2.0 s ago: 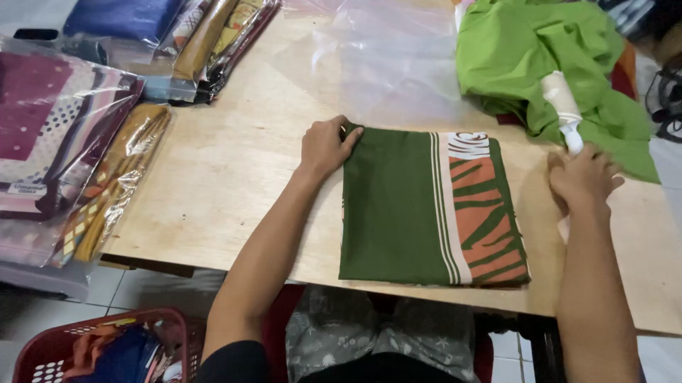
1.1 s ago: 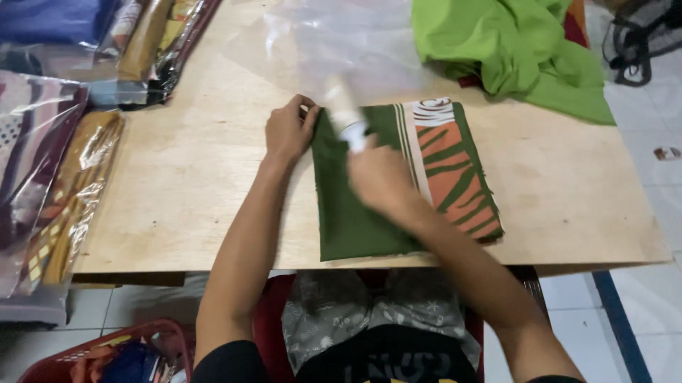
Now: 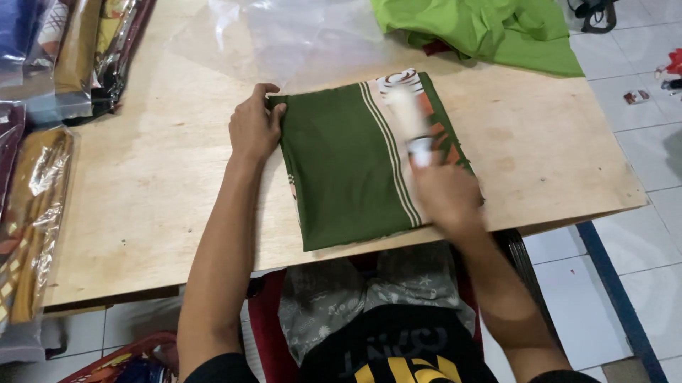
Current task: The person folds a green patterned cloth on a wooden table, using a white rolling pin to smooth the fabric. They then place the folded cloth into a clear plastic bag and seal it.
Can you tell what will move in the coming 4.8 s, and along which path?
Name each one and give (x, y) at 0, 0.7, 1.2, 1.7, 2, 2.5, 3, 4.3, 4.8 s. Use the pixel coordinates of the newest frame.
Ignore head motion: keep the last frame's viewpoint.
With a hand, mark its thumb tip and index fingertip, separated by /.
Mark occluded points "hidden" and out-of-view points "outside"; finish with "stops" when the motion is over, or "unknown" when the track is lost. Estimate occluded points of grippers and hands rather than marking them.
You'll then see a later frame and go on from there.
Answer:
dark green patterned cloth: (371, 160) (365, 160) (367, 158) (371, 180) (374, 159) stops
white lint roller: (415, 133) (464, 171) (411, 211) (368, 160) (346, 202) (369, 107) (322, 76) (442, 58) (460, 151)
left hand: (282, 108)/(276, 92) (326, 198)/(322, 123) (317, 209)/(321, 123) (285, 122)/(291, 106) (284, 125)/(289, 107) (314, 185)/(308, 183) (364, 262)/(359, 227) (360, 255)/(363, 227) (355, 260)/(364, 227)
right hand: (419, 172)/(438, 172) (460, 211)/(478, 215) (424, 254)/(440, 248) (400, 168)/(386, 151) (388, 199)/(364, 191) (409, 120)/(392, 103) (358, 86)/(340, 67) (470, 81)/(463, 55) (494, 156)/(476, 142)

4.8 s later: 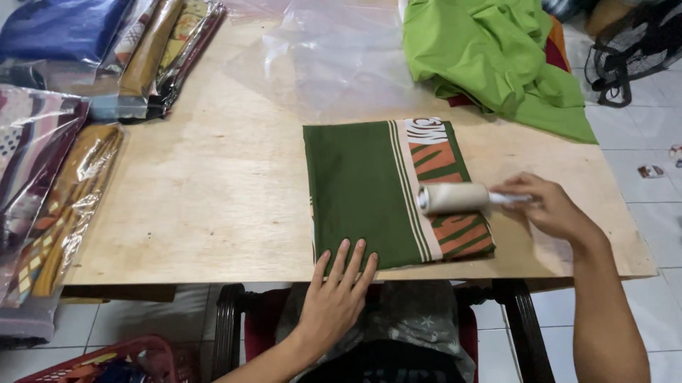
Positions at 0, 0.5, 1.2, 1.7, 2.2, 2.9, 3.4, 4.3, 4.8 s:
white lint roller: (474, 197) (507, 265) (497, 275) (477, 251) (448, 264) (411, 264) (386, 261) (391, 249) (409, 233)
left hand: (362, 287)/(375, 255) (358, 290)/(374, 256) (358, 289)/(374, 256) (364, 291)/(373, 256) (377, 290)/(362, 256) (358, 287)/(340, 278) (362, 303)/(350, 269) (361, 288)/(358, 262) (357, 274)/(344, 241)
right hand: (507, 206)/(491, 190) (542, 261)/(515, 251) (532, 262)/(507, 261) (514, 258)/(496, 240) (490, 262)/(462, 249) (474, 262)/(434, 251) (439, 256)/(409, 247) (435, 253)/(419, 235) (451, 243)/(435, 223)

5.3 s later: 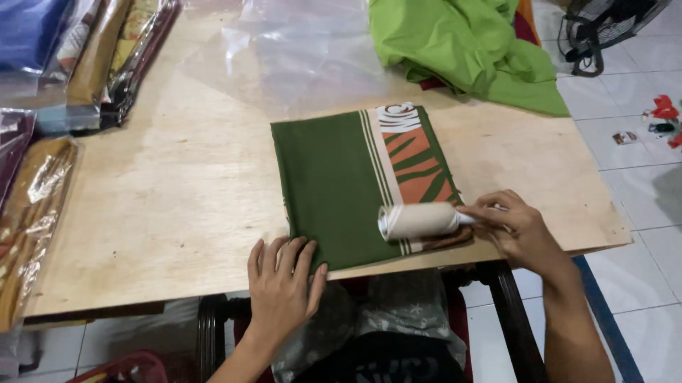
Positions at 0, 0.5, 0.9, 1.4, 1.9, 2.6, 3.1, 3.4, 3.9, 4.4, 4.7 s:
dark green patterned cloth: (369, 184) (365, 187) (365, 187) (369, 185) (367, 186) (367, 184) (370, 187) (365, 180) (367, 183) (371, 184) (377, 214)
white lint roller: (439, 218) (465, 209) (472, 192) (490, 173) (439, 144) (318, 161) (448, 53) (439, 59) (391, 115) stops
left hand: (325, 264)/(313, 245) (326, 267)/(309, 249) (342, 276)/(330, 242) (348, 279)/(330, 240) (349, 279)/(328, 241) (365, 291)/(373, 262) (377, 274)/(373, 262) (322, 250)/(320, 231) (285, 138)/(276, 115) (275, 129)/(273, 118) (278, 258)/(301, 240)
right hand: (475, 227)/(460, 207) (502, 223)/(490, 203) (498, 232)/(490, 221) (492, 211)/(506, 215) (449, 168)/(463, 174) (356, 157)/(345, 146) (461, 84)/(467, 70) (454, 85)/(468, 66) (395, 108)/(399, 90) (430, 126)/(434, 118) (458, 220)/(450, 214)

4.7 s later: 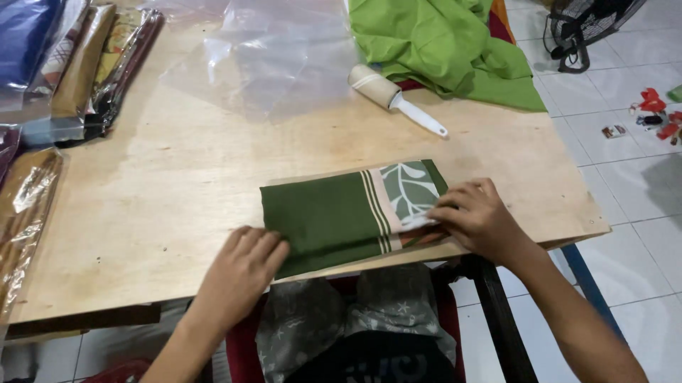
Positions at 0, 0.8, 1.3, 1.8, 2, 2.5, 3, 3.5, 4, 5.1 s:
dark green patterned cloth: (357, 216) (362, 219) (359, 216) (354, 213) (351, 217) (352, 220) (362, 220) (364, 214) (361, 171) (350, 163)
white lint roller: (392, 98) (392, 98) (392, 98) (392, 98) (392, 98) (361, 116) (411, 143) (411, 127) (404, 79) (383, 215)
left hand: (262, 263)/(284, 244) (331, 281)/(309, 255) (334, 276)/(310, 252) (322, 234)/(299, 231) (317, 213)/(294, 205) (310, 190)/(301, 179) (310, 203)/(289, 191) (307, 201)/(292, 190) (317, 178)/(304, 145) (324, 217)/(307, 151)
right hand: (438, 220)/(430, 214) (443, 242)/(425, 202) (395, 276)/(395, 211) (384, 268)/(375, 206) (377, 246)/(374, 194) (375, 140)/(389, 122) (405, 174)/(422, 158) (406, 162)/(417, 150) (414, 116)/(427, 98) (429, 252)/(431, 230)

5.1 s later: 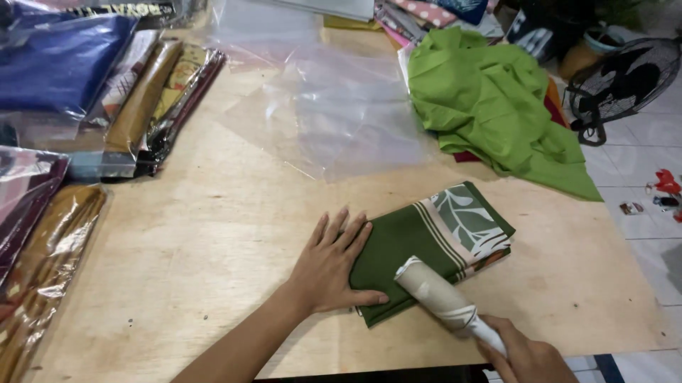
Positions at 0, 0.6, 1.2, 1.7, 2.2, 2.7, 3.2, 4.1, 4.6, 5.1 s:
white lint roller: (453, 309) (457, 292) (479, 265) (493, 239) (477, 239) (420, 279) (485, 240) (509, 229) (482, 234) (438, 256)
left hand: (385, 300)/(371, 223) (389, 303)/(388, 272) (400, 321)/(385, 272) (407, 331)/(384, 276) (406, 330)/(381, 278) (403, 327)/(378, 276) (404, 324)/(381, 275) (400, 327)/(379, 279) stops
right hand: (483, 344)/(485, 317) (482, 334)/(487, 308) (491, 311)/(502, 287) (498, 286)/(511, 268) (484, 280)/(498, 271) (446, 307)/(451, 286) (502, 277)/(507, 254) (524, 264)/(527, 250) (494, 267)/(504, 257) (460, 295)/(470, 271)

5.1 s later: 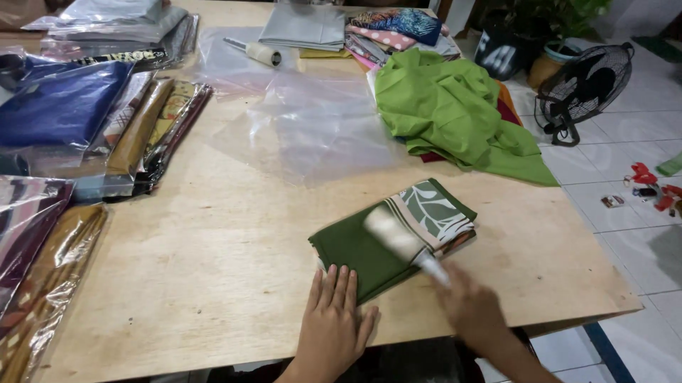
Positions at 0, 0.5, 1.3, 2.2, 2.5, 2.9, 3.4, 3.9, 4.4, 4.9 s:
dark green patterned cloth: (392, 243) (392, 240) (387, 229) (404, 241) (395, 245) (393, 241) (398, 238) (395, 240) (399, 162) (385, 243)
white lint roller: (410, 248) (413, 244) (341, 269) (395, 264) (461, 229) (471, 227) (499, 177) (410, 166) (480, 108) (455, 264)
left hand: (377, 309)/(354, 272) (374, 308)/(364, 295) (460, 265)/(438, 226) (366, 306)/(355, 268) (376, 304)/(354, 273) (389, 299)/(378, 264) (355, 248)/(337, 226) (344, 241)/(323, 230) (330, 181)/(321, 170) (332, 300)/(344, 285)
right hand: (435, 284)/(442, 261) (440, 282)/(443, 257) (392, 333)/(381, 304) (425, 309)/(421, 281) (470, 278)/(475, 254) (490, 275)/(490, 257) (475, 219)/(478, 211) (424, 194)/(421, 182) (456, 156)/(463, 150) (481, 275)/(465, 255)

